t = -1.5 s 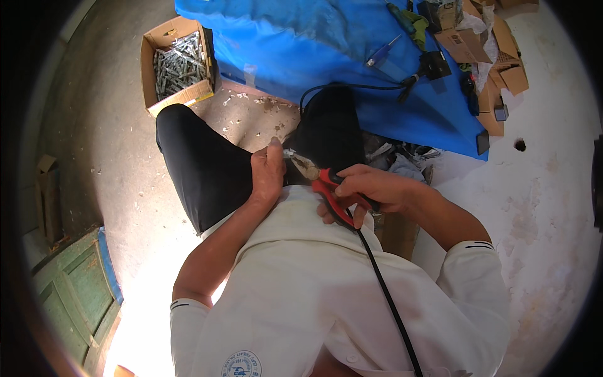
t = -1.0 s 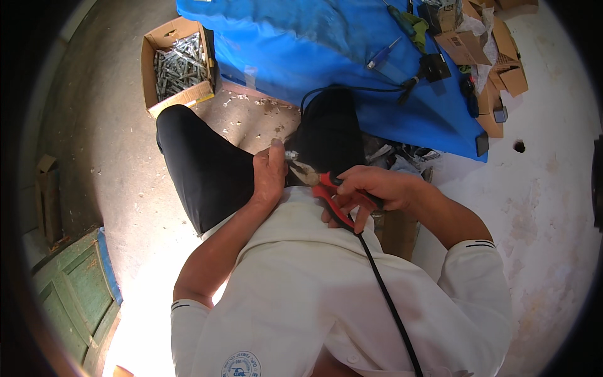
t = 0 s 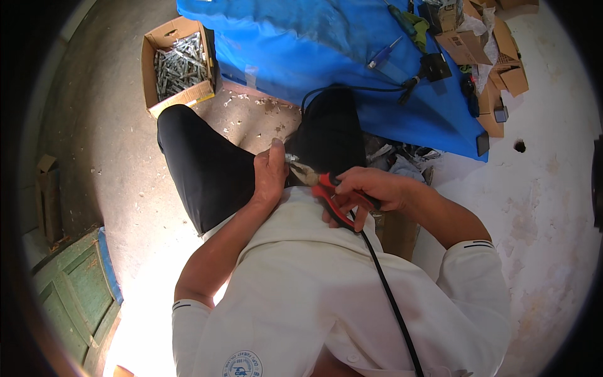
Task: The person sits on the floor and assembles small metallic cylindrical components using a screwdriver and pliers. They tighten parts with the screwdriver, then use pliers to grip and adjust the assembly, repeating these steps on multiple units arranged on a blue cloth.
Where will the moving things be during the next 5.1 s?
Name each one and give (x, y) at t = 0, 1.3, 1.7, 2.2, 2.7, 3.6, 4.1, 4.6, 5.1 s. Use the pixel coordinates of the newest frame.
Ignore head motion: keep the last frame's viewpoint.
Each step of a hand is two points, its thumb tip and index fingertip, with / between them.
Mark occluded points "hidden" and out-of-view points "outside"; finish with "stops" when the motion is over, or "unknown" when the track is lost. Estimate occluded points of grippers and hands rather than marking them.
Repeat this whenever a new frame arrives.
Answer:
red and black pliers: (326, 186) (323, 187) (321, 189) (325, 188) (330, 182) (341, 168) (338, 167) (333, 169) (332, 175)
small metal cylinder assembly: (289, 157) (287, 158) (284, 159) (285, 155) (285, 155) (287, 164) (289, 164) (292, 167) (292, 169)
right hand: (339, 188)/(323, 201) (328, 189)/(322, 200) (326, 198)/(316, 201) (336, 204)/(319, 206) (347, 200)/(332, 205) (353, 193)/(339, 157) (358, 190)/(346, 153) (355, 188)/(345, 155) (354, 195)/(343, 172)

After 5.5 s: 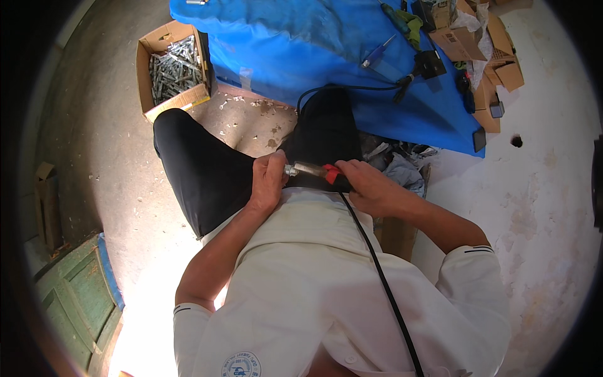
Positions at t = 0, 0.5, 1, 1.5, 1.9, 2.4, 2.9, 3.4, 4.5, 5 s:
red and black pliers: (330, 174) (331, 173) (331, 173) (329, 181) (322, 174) (321, 172) (322, 169) (320, 170) (317, 179) (345, 150)
small metal cylinder assembly: (288, 170) (288, 168) (288, 171) (280, 162) (276, 154) (277, 151) (280, 149) (279, 148) (280, 156) (275, 136)
left hand: (281, 152)/(284, 173) (283, 152)/(285, 171) (283, 154)/(285, 173) (273, 146)/(275, 166) (267, 141)/(271, 160) (266, 134)/(272, 159) (266, 130)/(274, 164) (266, 128)/(275, 161) (265, 139)/(278, 166) (260, 118)/(265, 148)
right hand: (353, 192)/(340, 170) (356, 191)/(340, 165) (358, 188)/(346, 167) (353, 206)/(345, 203) (346, 196)/(339, 196) (344, 194)/(338, 196) (344, 182)/(329, 186) (342, 183)/(330, 191) (319, 190)/(329, 202) (349, 167)/(349, 166)

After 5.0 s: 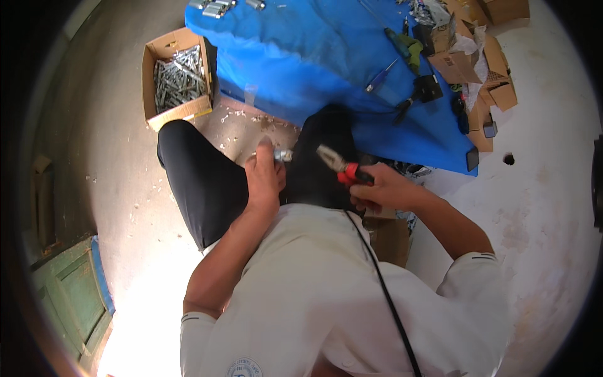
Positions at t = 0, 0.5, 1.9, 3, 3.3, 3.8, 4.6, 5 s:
red and black pliers: (348, 172) (367, 23) (356, 21) stops
small metal cylinder assembly: (281, 156) (280, 153) (326, 151) (319, 160) (322, 165) (316, 162) (313, 167) (312, 168)
left hand: (268, 138)/(270, 167) (273, 136)/(276, 168) (311, 133)/(321, 175) (304, 143)/(314, 183) (307, 144)/(314, 184) (302, 145)/(306, 184) (304, 153)/(308, 188) (302, 152)/(305, 186)
right hand: (350, 188)/(349, 186) (362, 35)/(373, 43) (344, 143)/(336, 133) (334, 152)/(327, 145) (337, 156)/(330, 149) (333, 162)/(327, 153) (328, 159)/(324, 155) (328, 164)/(324, 158)

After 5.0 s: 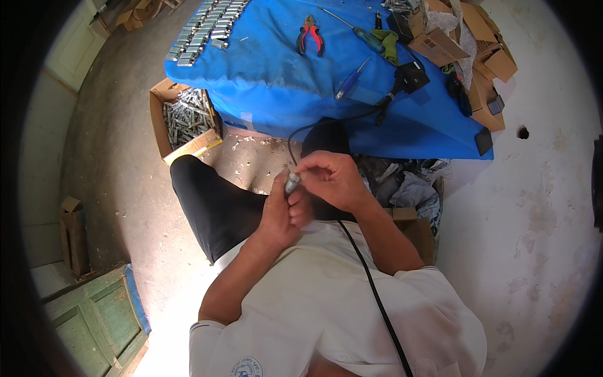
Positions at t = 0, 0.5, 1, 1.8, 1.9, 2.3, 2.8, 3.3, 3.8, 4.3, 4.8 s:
small metal cylinder assembly: (291, 184) (286, 185) (286, 187) (302, 187) (304, 187) (311, 178) (305, 180) (310, 176) (313, 176) (311, 184) (313, 188)
left hand: (283, 170)/(288, 201) (282, 169)/(285, 197) (282, 170)/(283, 199) (292, 173)/(303, 198) (289, 171)/(303, 200) (276, 169)/(293, 202) (285, 173)/(299, 202) (293, 177)/(300, 206) (297, 181)/(306, 211) (294, 177)/(307, 209) (304, 187)/(308, 212)
right hand: (304, 177)/(299, 173) (301, 186)/(294, 178) (300, 186)/(296, 181) (308, 191)/(304, 184) (313, 187)/(307, 181) (328, 169)/(318, 181) (321, 173)/(314, 185) (325, 171)/(318, 182) (328, 168)/(320, 182) (318, 190)/(309, 178) (323, 190)/(312, 182)

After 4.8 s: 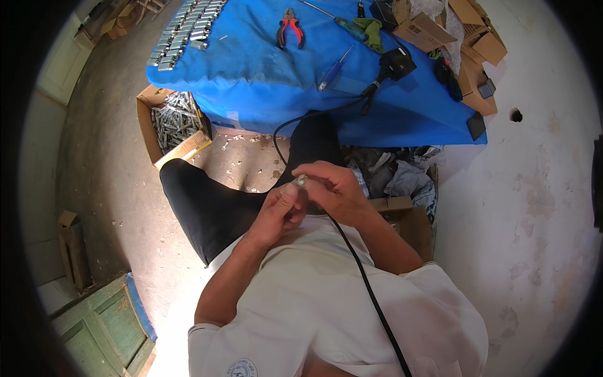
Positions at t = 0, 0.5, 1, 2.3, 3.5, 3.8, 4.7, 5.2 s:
small metal cylinder assembly: (300, 183) (301, 192) (294, 191) (291, 193) (284, 191) stops
left hand: (289, 182)/(297, 208) (288, 180)/(295, 209) (281, 176)/(291, 207) (281, 179)/(288, 209) (276, 175)/(278, 208) (276, 175)/(279, 209) (275, 172)/(277, 205) (276, 173)/(279, 203)
right hand: (310, 184)/(298, 177) (312, 192)/(299, 184) (306, 191)/(296, 183) (302, 192)/(294, 184) (298, 191)/(290, 178) stops

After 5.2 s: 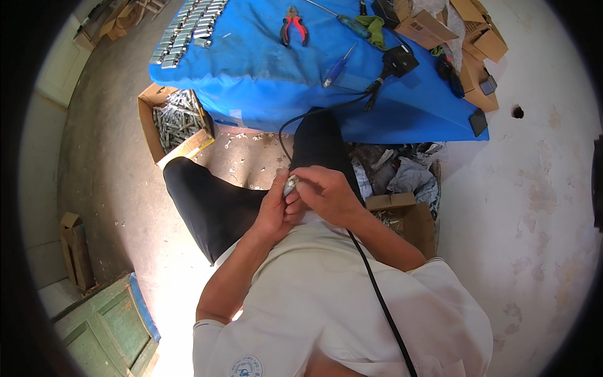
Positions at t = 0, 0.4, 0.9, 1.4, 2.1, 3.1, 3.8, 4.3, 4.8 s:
small metal cylinder assembly: (289, 186) (295, 185) (297, 189) (308, 189) (318, 182) (308, 186) (307, 187) (305, 184) (306, 181)
left hand: (282, 169)/(285, 199) (285, 170)/(291, 197) (287, 176)/(295, 197) (301, 174)/(299, 199) (314, 167)/(309, 191) (304, 172)/(300, 194) (305, 172)/(302, 196) (302, 170)/(299, 192) (303, 168)/(298, 189)
right hand: (302, 186)/(294, 178) (304, 185)/(297, 176) (306, 187)/(295, 181) (318, 189)/(307, 184) (326, 182)/(316, 180) (318, 188)/(310, 182) (314, 188)/(304, 184) (311, 185)/(302, 182) (314, 184)/(310, 182)

